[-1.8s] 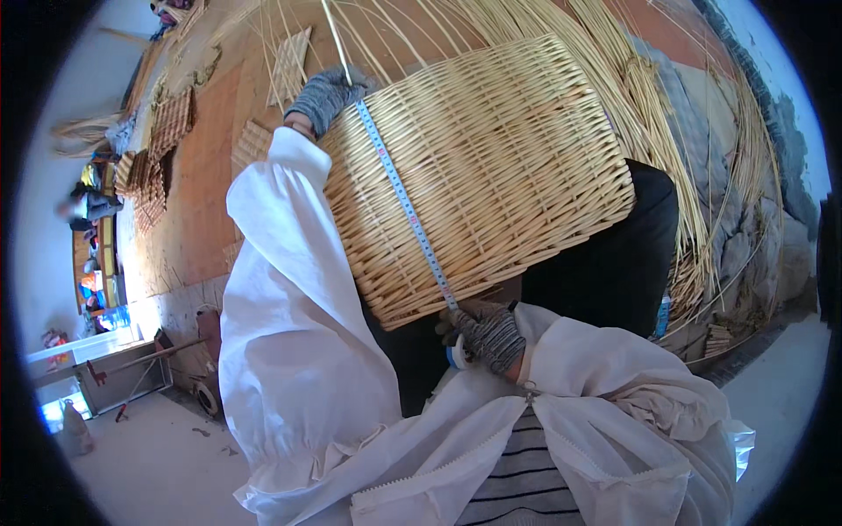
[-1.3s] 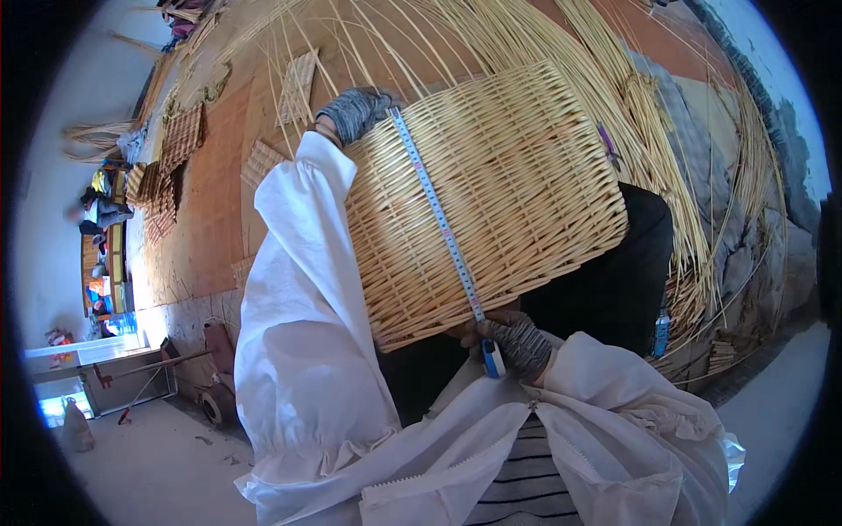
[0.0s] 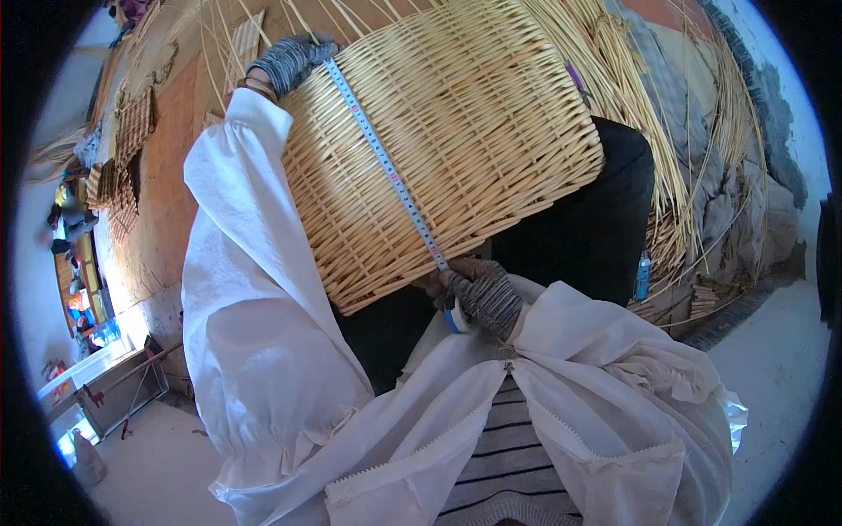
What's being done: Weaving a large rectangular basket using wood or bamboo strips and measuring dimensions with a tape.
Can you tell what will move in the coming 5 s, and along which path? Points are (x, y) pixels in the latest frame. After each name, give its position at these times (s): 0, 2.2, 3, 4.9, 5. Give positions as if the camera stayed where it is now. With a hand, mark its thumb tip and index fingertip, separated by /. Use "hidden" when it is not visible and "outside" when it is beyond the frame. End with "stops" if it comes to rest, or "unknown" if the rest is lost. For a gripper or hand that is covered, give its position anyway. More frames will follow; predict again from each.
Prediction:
large rectangular wicker basket: (437, 151) (461, 141) (463, 128) (419, 142) (413, 146)
blue and white tape measure: (455, 317) (491, 298) (534, 271) (641, 157) (623, 133)
left hand: (342, 51)/(343, 47) (375, 34)/(375, 24) (397, 14)/(402, 17) (248, 155)/(239, 149) (235, 155)/(243, 150)
right hand: (444, 273)/(434, 280) (480, 254)/(470, 259) (518, 237)/(506, 240) (635, 157)/(633, 158) (622, 150)/(623, 149)

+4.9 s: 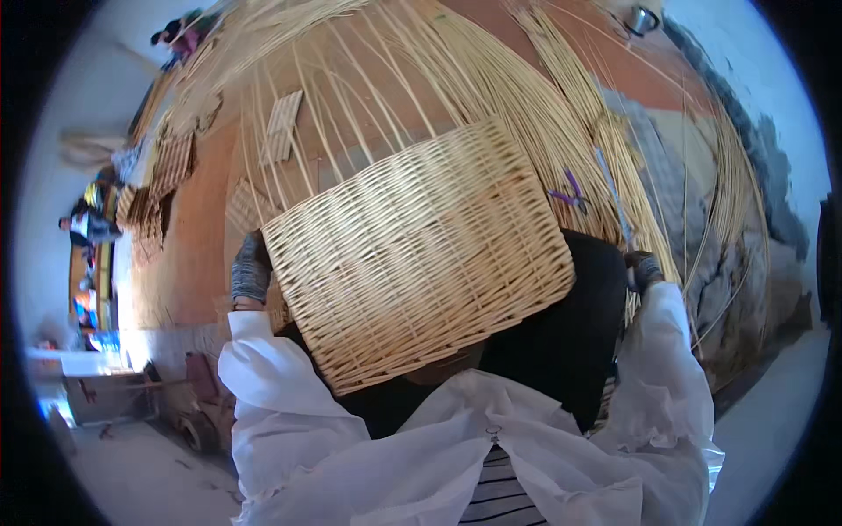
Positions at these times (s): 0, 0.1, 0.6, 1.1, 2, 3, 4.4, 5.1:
large rectangular wicker basket: (418, 252) (411, 257) (406, 262) (383, 274) (407, 264) (375, 289) (404, 282) (409, 285)
blue and white tape measure: (629, 256) (614, 234) hidden hidden hidden hidden hidden hidden
left hand: (272, 244)/(265, 236) (261, 243)/(268, 239) (290, 242)/(292, 236) (268, 304)/(252, 290) (260, 229)/(261, 218) (344, 278)/(312, 241) (402, 245)/(332, 187) (371, 213)/(375, 190)
right hand: (623, 258)/(622, 259) (612, 251)/(614, 250) (500, 147)/(511, 160) (552, 182)/(548, 163) (556, 219)/(567, 199) (422, 236)/(412, 192) (594, 182)/(577, 185) (402, 229)/(399, 194)

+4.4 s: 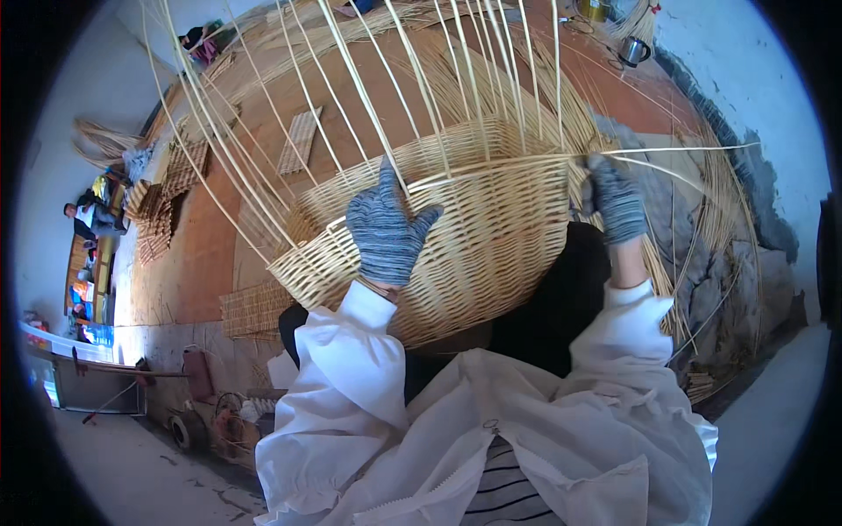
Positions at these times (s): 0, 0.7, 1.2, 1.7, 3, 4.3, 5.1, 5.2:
large rectangular wicker basket: (445, 237) (444, 241) (454, 225) (455, 230) (294, 254) (340, 214) (337, 235) (335, 236)
left hand: (442, 213)/(394, 159) (428, 175)/(431, 160) (473, 205)/(442, 144) (457, 222)/(445, 198) (328, 422)/(303, 401) (281, 195)/(300, 164) (371, 169)/(398, 144) (381, 174)/(408, 145)
right hand: (584, 162)/(572, 167) (442, 200)/(441, 174) (479, 5)/(476, 21) (493, 318)/(482, 315) (431, 182)/(423, 110) (308, 322)/(309, 311) (490, 113)/(467, 153) (495, 110)/(470, 147)

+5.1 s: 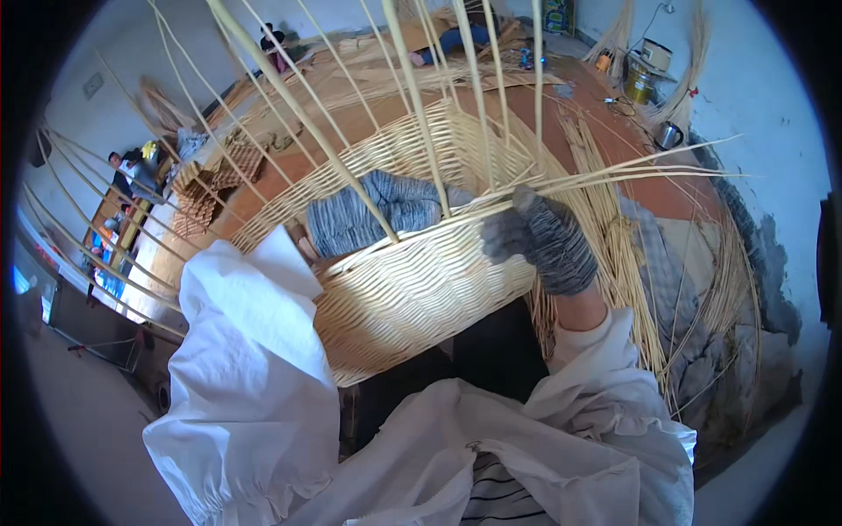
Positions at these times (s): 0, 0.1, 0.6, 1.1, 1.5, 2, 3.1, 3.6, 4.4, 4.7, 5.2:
large rectangular wicker basket: (401, 256) (399, 257) (407, 253) (409, 247) (394, 257) (388, 267) (427, 218) (415, 218) (401, 248) (384, 251) (374, 246)
left hand: (441, 220)/(456, 208) (446, 224)/(463, 210) (457, 230)/(466, 207) (448, 222)/(456, 203) (283, 199)/(290, 154) (449, 396)/(468, 359) (498, 194)/(505, 197) (507, 196)/(517, 202) (397, 167)/(418, 174) (361, 200)/(357, 191) (370, 121)/(390, 99)
right hand: (514, 200)/(497, 221) (518, 198)/(499, 218) (444, 80)/(425, 17) (504, 214)/(492, 161) (476, 244)/(456, 190) (505, 320)/(501, 309) (529, 138)/(515, 132) (488, 141)/(479, 118) (448, 222)/(449, 181) (423, 190)/(443, 144) (404, 189)/(457, 148)

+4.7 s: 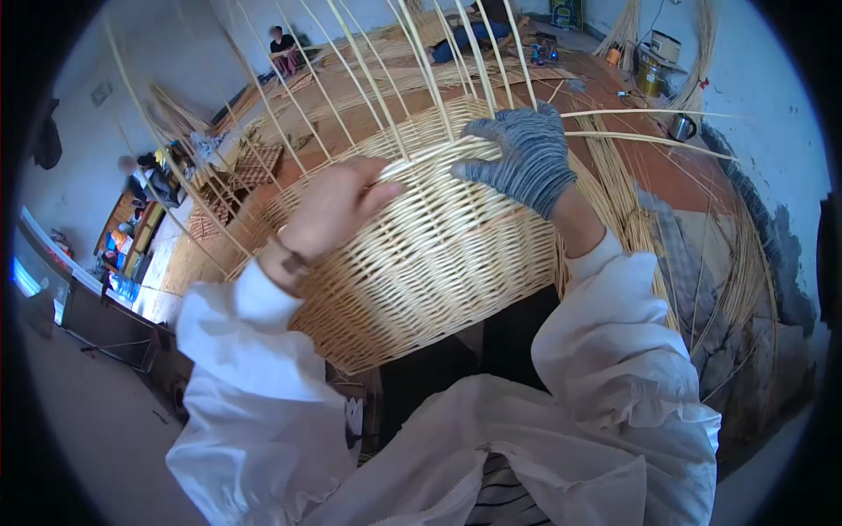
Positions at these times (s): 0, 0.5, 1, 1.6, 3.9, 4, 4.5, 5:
large rectangular wicker basket: (418, 237) (408, 231) (413, 225) (434, 259) (395, 230) (402, 232) (416, 223) (423, 221)
left hand: (397, 182)/(390, 175) (409, 99)/(427, 80) (418, 109)/(421, 112) (389, 210)/(403, 210) (465, 213)/(475, 181) (466, 211)/(477, 179) (451, 212)/(465, 185) (458, 224)/(457, 210)
right hand: (457, 174)/(474, 129) (438, 173)/(489, 133) (433, 185)/(483, 144) (439, 264)/(438, 214) (462, 168)/(459, 163) (470, 163)/(467, 157) (501, 166)/(498, 168) (497, 173)/(498, 177)

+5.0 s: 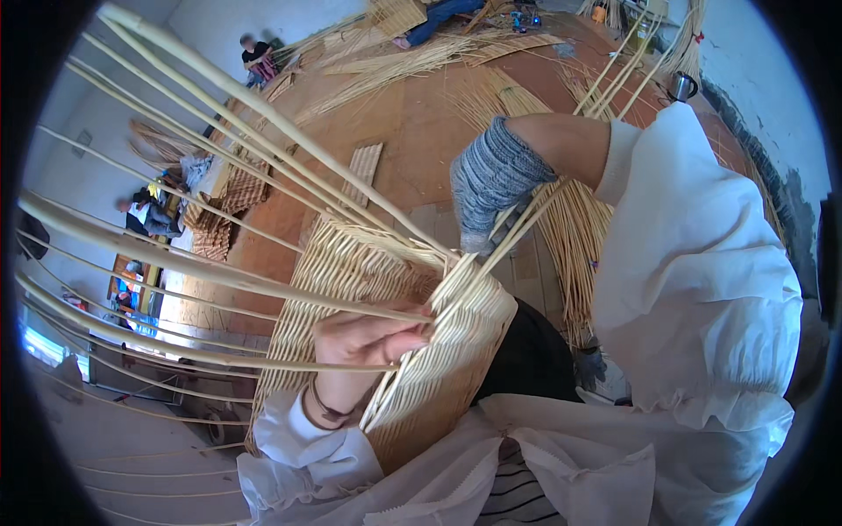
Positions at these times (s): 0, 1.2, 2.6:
large rectangular wicker basket: (382, 335) (372, 363) (366, 354)
left hand: (423, 333)/(420, 313) (421, 296)/(396, 305) (344, 333)/(334, 337)
right hand: (471, 244)/(475, 240) (365, 229)/(314, 169) (392, 275)/(391, 232)

